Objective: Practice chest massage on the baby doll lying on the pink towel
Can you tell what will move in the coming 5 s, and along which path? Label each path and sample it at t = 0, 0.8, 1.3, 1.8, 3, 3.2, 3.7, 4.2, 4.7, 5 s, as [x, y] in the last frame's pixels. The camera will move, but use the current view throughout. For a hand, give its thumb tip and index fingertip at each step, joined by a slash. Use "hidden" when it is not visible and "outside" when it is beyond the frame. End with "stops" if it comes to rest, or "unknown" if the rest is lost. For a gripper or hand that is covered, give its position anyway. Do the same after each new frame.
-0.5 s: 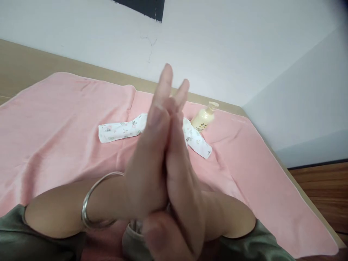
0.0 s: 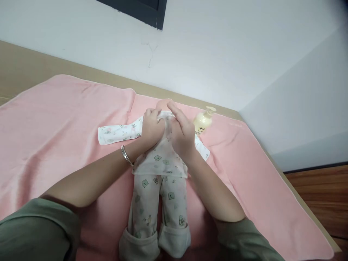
left hand: [160, 119]/[162, 111] [159, 125]/[161, 118] [158, 125]/[161, 120] [158, 125]/[161, 120] [162, 128]/[166, 133] [158, 123]/[160, 128] [161, 128]/[163, 133] [164, 133]/[167, 132] [165, 132]/[167, 124] [162, 127]/[163, 127]
right hand: [175, 120]/[164, 103] [163, 133]/[163, 121] [164, 132]/[167, 120] [166, 130]/[169, 118] [166, 126]/[171, 118] [163, 134]/[168, 123] [168, 130]/[171, 121] [170, 127]/[171, 121] [172, 124]/[169, 124] [169, 130]/[171, 120]

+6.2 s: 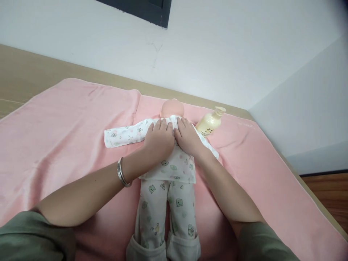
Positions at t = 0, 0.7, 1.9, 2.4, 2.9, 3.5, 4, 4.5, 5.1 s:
left hand: [170, 134]/[170, 126] [171, 133]/[170, 124] [172, 132]/[172, 127] [167, 128]/[169, 127] [167, 130]/[169, 129] [168, 126]/[167, 127] [165, 125]/[167, 130] [169, 132]/[170, 134] [171, 131]/[171, 136]
right hand: [176, 128]/[176, 120] [178, 128]/[179, 118] [175, 126]/[176, 120] [174, 133]/[172, 122] [175, 129]/[172, 118] [176, 134]/[170, 127] [171, 137]/[172, 123] [174, 130]/[178, 120] [177, 125]/[177, 125]

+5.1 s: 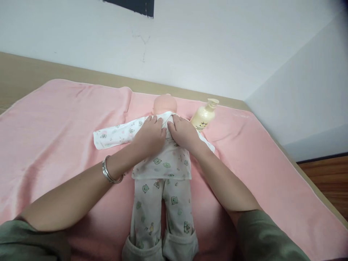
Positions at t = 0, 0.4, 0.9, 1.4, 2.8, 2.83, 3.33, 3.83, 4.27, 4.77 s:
left hand: [163, 128]/[164, 134] [161, 123]/[159, 129] [160, 126]/[160, 130] [162, 124]/[161, 124] [160, 123]/[159, 115] [160, 123]/[159, 115] [161, 124]/[160, 119] [160, 124]/[165, 122] [160, 122]/[160, 119] [174, 105]/[175, 101]
right hand: [170, 121]/[170, 121] [168, 126]/[172, 131] [169, 129]/[171, 133] [168, 124]/[172, 115] [171, 124]/[167, 110] [169, 126]/[166, 112] [169, 125]/[167, 116] [168, 124]/[167, 120] [167, 123]/[167, 119] [178, 115]/[170, 102]

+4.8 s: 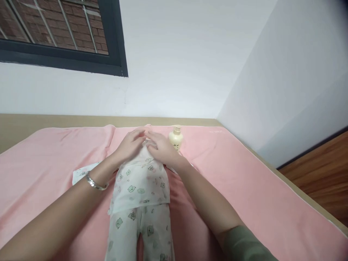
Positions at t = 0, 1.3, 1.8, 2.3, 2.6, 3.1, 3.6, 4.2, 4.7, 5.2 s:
left hand: [145, 137]/[149, 133] [99, 117]/[127, 109] [90, 132]/[113, 115] [144, 150]/[150, 152] [140, 153]/[139, 152] [143, 154]/[140, 149] [144, 153]/[139, 151] [135, 151]/[139, 147] [134, 151]/[139, 147] [137, 153]/[142, 146]
right hand: [149, 144]/[143, 134] [42, 237]/[78, 157] unknown

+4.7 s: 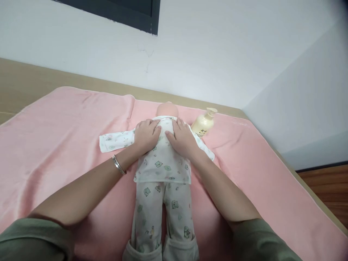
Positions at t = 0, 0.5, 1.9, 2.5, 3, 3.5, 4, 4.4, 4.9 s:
left hand: [158, 126]/[161, 122] [161, 129]/[165, 123] [161, 129]/[164, 130] [163, 131]/[164, 133] [163, 130]/[163, 133] unknown
right hand: [167, 131]/[173, 121] [170, 127]/[173, 124] [168, 129]/[171, 127] [170, 125]/[174, 126] [169, 126]/[173, 129] [168, 128]/[170, 130] [166, 132]/[168, 131] [167, 126]/[173, 124] [167, 127]/[168, 128]

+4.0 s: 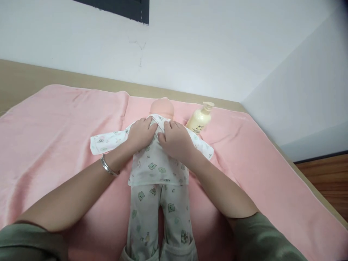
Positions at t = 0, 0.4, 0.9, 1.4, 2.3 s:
right hand: [161, 131]/[164, 130] [162, 124]/[169, 121] [162, 125]/[164, 126] [163, 125]/[165, 120] [163, 124]/[167, 126]

